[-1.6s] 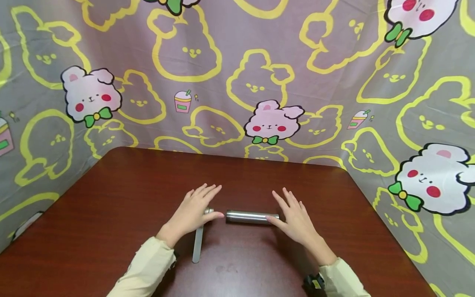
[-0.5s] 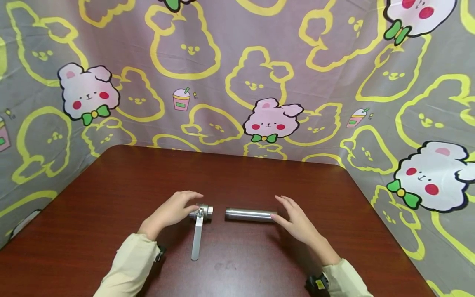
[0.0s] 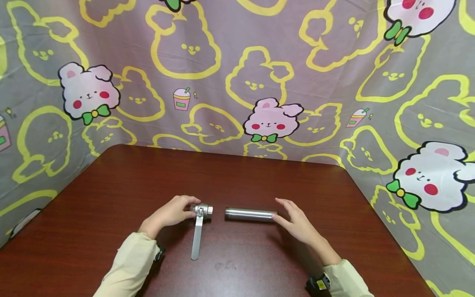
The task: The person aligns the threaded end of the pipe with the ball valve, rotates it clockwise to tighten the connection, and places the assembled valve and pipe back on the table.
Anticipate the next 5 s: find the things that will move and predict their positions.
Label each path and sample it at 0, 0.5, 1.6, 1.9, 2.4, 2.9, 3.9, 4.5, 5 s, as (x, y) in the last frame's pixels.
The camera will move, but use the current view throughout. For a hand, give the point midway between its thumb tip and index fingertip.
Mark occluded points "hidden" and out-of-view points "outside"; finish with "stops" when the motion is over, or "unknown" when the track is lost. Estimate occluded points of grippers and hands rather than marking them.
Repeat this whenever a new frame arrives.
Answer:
steel ball valve with lever handle: (200, 214) (200, 214) (201, 214) (201, 214) (200, 210) (204, 203) (208, 202) (210, 201) (214, 201)
threaded steel pipe: (251, 215) (251, 215) (251, 215) (251, 214) (252, 215) (251, 215) (256, 207) (263, 199) (258, 202)
left hand: (197, 208) (198, 211) (199, 211) (200, 212) (199, 207) (201, 200) (205, 199) (207, 198) (210, 198)
right hand: (274, 208) (273, 210) (269, 217) (268, 217) (268, 217) (267, 217) (274, 209) (284, 201) (281, 202)

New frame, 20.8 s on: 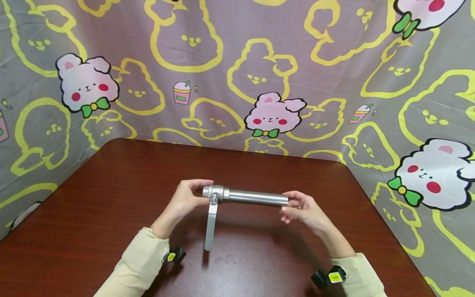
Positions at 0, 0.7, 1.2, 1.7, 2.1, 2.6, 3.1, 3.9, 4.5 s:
steel ball valve with lever handle: (215, 196) (216, 197) (215, 197) (216, 198) (216, 197) (216, 196) (215, 198) (215, 204) (215, 210)
threaded steel pipe: (258, 198) (261, 201) (259, 197) (260, 198) (259, 197) (260, 197) (258, 199) (255, 206) (253, 211)
left hand: (212, 192) (213, 194) (212, 194) (214, 193) (213, 193) (212, 194) (213, 195) (212, 201) (212, 208)
right hand: (282, 205) (286, 197) (283, 203) (284, 201) (282, 202) (283, 204) (282, 206) (278, 211) (276, 216)

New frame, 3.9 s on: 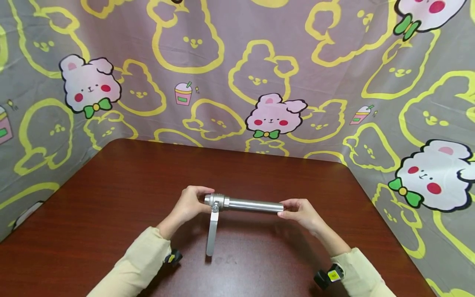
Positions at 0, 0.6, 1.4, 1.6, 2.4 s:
threaded steel pipe: (256, 206) (254, 211) (253, 213) stops
left hand: (213, 201) (213, 209) (213, 211) stops
right hand: (279, 212) (276, 217) (274, 218) (273, 219) (272, 221)

